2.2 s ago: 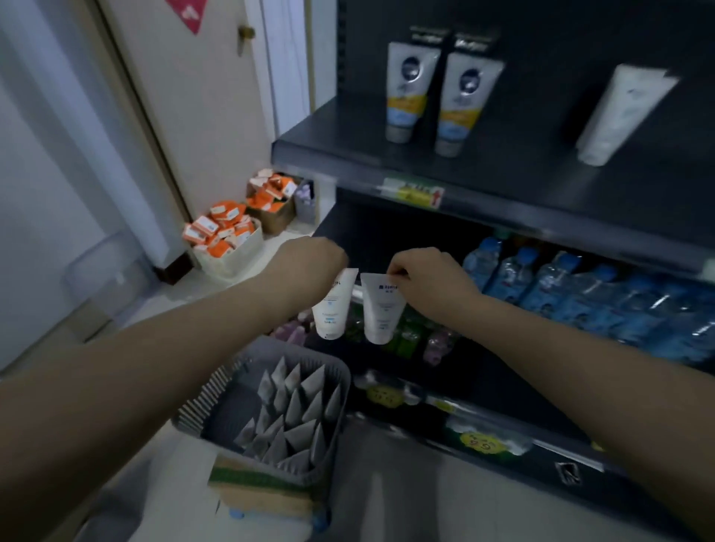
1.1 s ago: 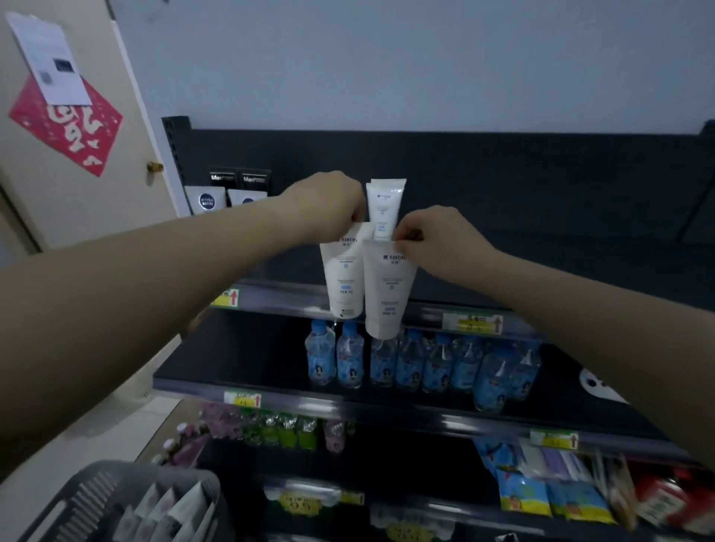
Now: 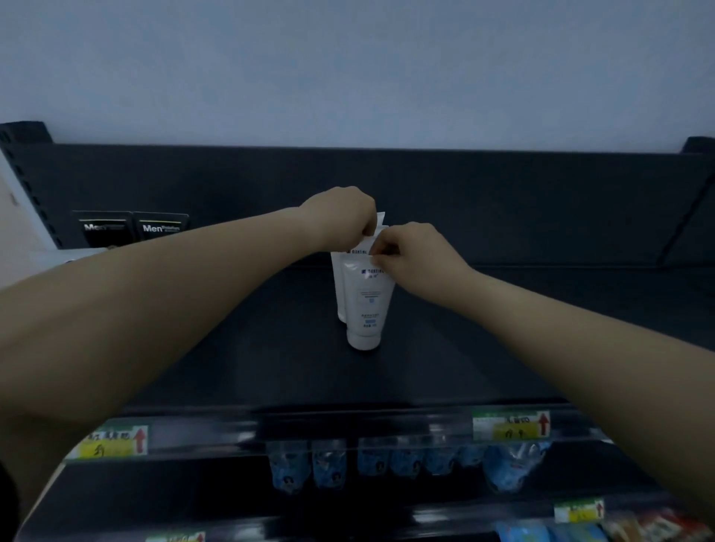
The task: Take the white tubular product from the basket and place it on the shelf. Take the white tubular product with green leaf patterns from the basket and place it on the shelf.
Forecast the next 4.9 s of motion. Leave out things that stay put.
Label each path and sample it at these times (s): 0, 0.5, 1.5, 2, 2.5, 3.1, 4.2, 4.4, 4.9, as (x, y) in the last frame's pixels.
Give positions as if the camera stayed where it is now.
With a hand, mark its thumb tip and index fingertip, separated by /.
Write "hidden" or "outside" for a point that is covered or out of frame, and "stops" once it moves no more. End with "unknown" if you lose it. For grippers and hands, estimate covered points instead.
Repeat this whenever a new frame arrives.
white tube with blue lettering: (341, 284) (340, 283) (346, 266) stops
left hand: (354, 224)/(364, 238) (359, 225)/(366, 237) (337, 239)/(341, 223) (253, 366)/(244, 312) outside outside outside outside outside
right hand: (380, 253)/(369, 258) (378, 255)/(366, 257) (380, 266)/(370, 239) (300, 360)/(284, 303) outside outside outside outside outside

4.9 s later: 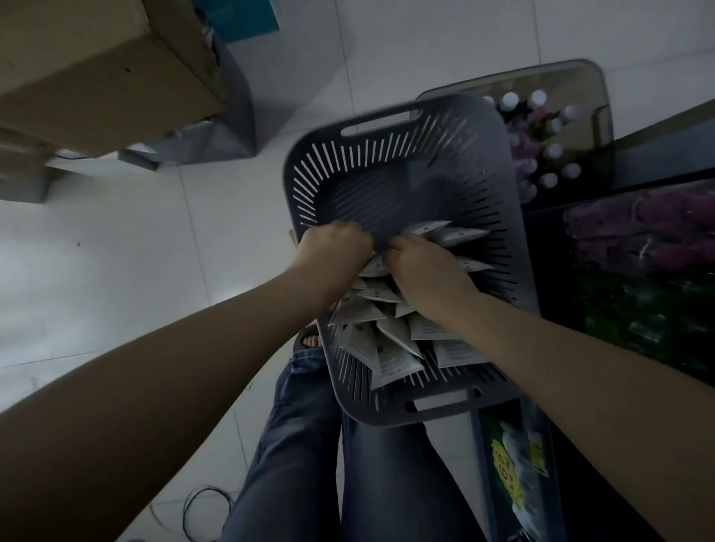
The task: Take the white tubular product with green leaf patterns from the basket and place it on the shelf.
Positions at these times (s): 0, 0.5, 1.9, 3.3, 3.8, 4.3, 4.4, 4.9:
left hand: (348, 240)/(357, 236) (338, 215)/(362, 209) unknown
right hand: (406, 277)/(400, 278) (432, 254)/(424, 255) unknown

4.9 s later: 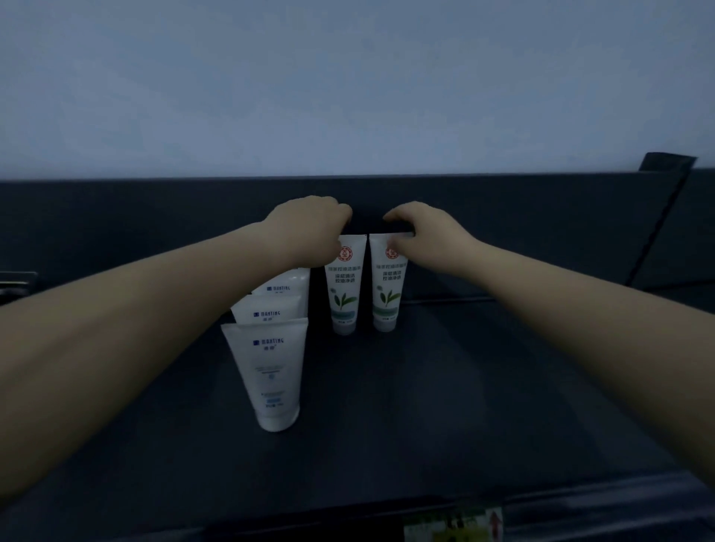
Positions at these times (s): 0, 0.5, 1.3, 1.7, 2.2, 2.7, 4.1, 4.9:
left hand: (335, 238)/(342, 220) (311, 281)/(301, 243) outside unknown
right hand: (392, 237)/(385, 212) (342, 273)/(338, 226) outside unknown

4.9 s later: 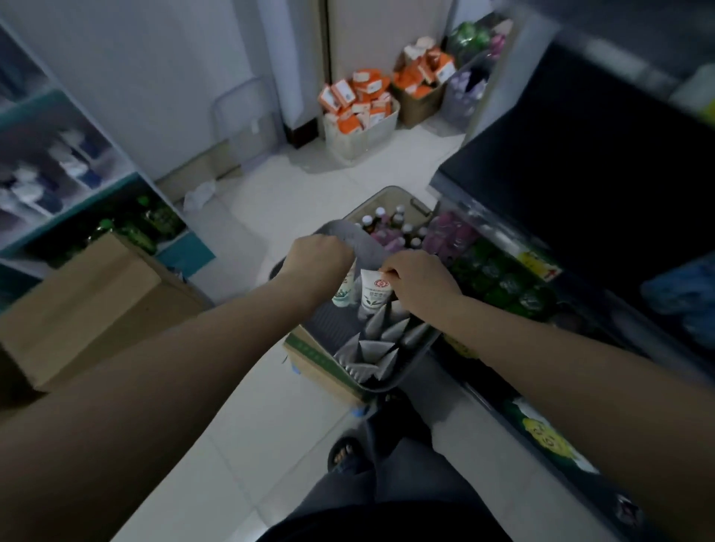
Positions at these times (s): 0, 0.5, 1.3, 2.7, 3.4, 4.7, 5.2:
white tube with green aloe pattern: (344, 286) (458, 313) outside hidden outside outside outside
white tube with green leaf pattern: (373, 293) (520, 334) outside hidden outside outside outside
left hand: (323, 261)/(331, 261) (456, 267)/(472, 271) outside unknown
right hand: (389, 265)/(387, 275) (585, 319)/(564, 328) outside unknown

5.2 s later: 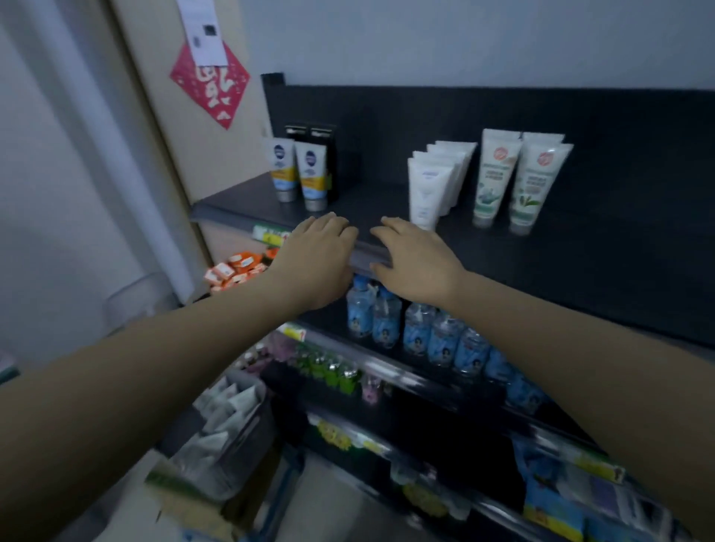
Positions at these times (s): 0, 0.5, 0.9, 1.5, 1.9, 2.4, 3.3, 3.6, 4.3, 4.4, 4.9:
white tube with green leaf pattern: hidden hidden hidden hidden hidden hidden (172, 383) (155, 370) (224, 352) (246, 351) (375, 346)
white tube with green leaf pattern: hidden hidden hidden hidden (189, 393) (196, 401) (173, 365) (167, 347) (257, 352) (283, 355) (430, 358)
left hand: (351, 263)/(354, 226) (175, 327)/(173, 293) (115, 371)/(119, 348) (151, 405)/(148, 404) (189, 408)/(189, 411) (198, 408)/(201, 411) (158, 382)/(161, 384) (144, 364)/(152, 366) (235, 325)/(240, 326) (258, 318)/(265, 321) (380, 287)/(384, 294)
right hand: (370, 260)/(371, 221) (194, 318)/(194, 285) (146, 361)/(150, 338) (186, 385)/(181, 379) (204, 383)/(199, 386) (207, 393)/(206, 396) (180, 353)/(179, 358) (180, 331)/(180, 338) (284, 325)/(283, 330) (312, 327)/(310, 333) (466, 304)/(456, 311)

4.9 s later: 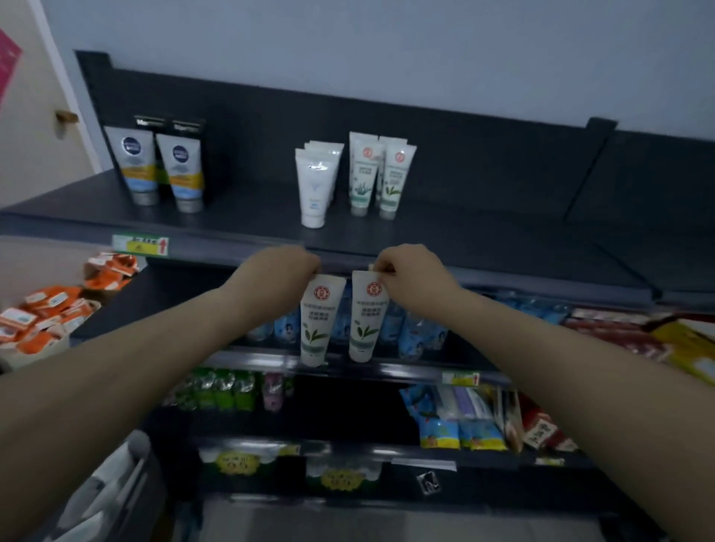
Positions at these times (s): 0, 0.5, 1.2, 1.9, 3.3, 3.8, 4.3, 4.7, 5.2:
white tube with green leaf pattern: (318, 318) (380, 226) (370, 169) (362, 173) (382, 163) hidden hidden hidden hidden
white tube with green leaf pattern: (368, 315) (422, 244) (405, 178) (395, 180) (414, 168) hidden hidden hidden hidden
left hand: (306, 269)/(309, 276) (367, 168)/(367, 179) (367, 128)/(367, 134) (360, 137)/(360, 143) (281, 192)/(264, 156) (65, 295)/(27, 259) outside outside (29, 494)/(24, 492)
right hand: (384, 268)/(375, 276) (435, 198)/(428, 204) (421, 146)/(415, 151) (408, 150)/(401, 153) (313, 194)/(298, 164) (102, 286)/(68, 258) outside (39, 454)/(18, 458) (110, 455)/(91, 461)

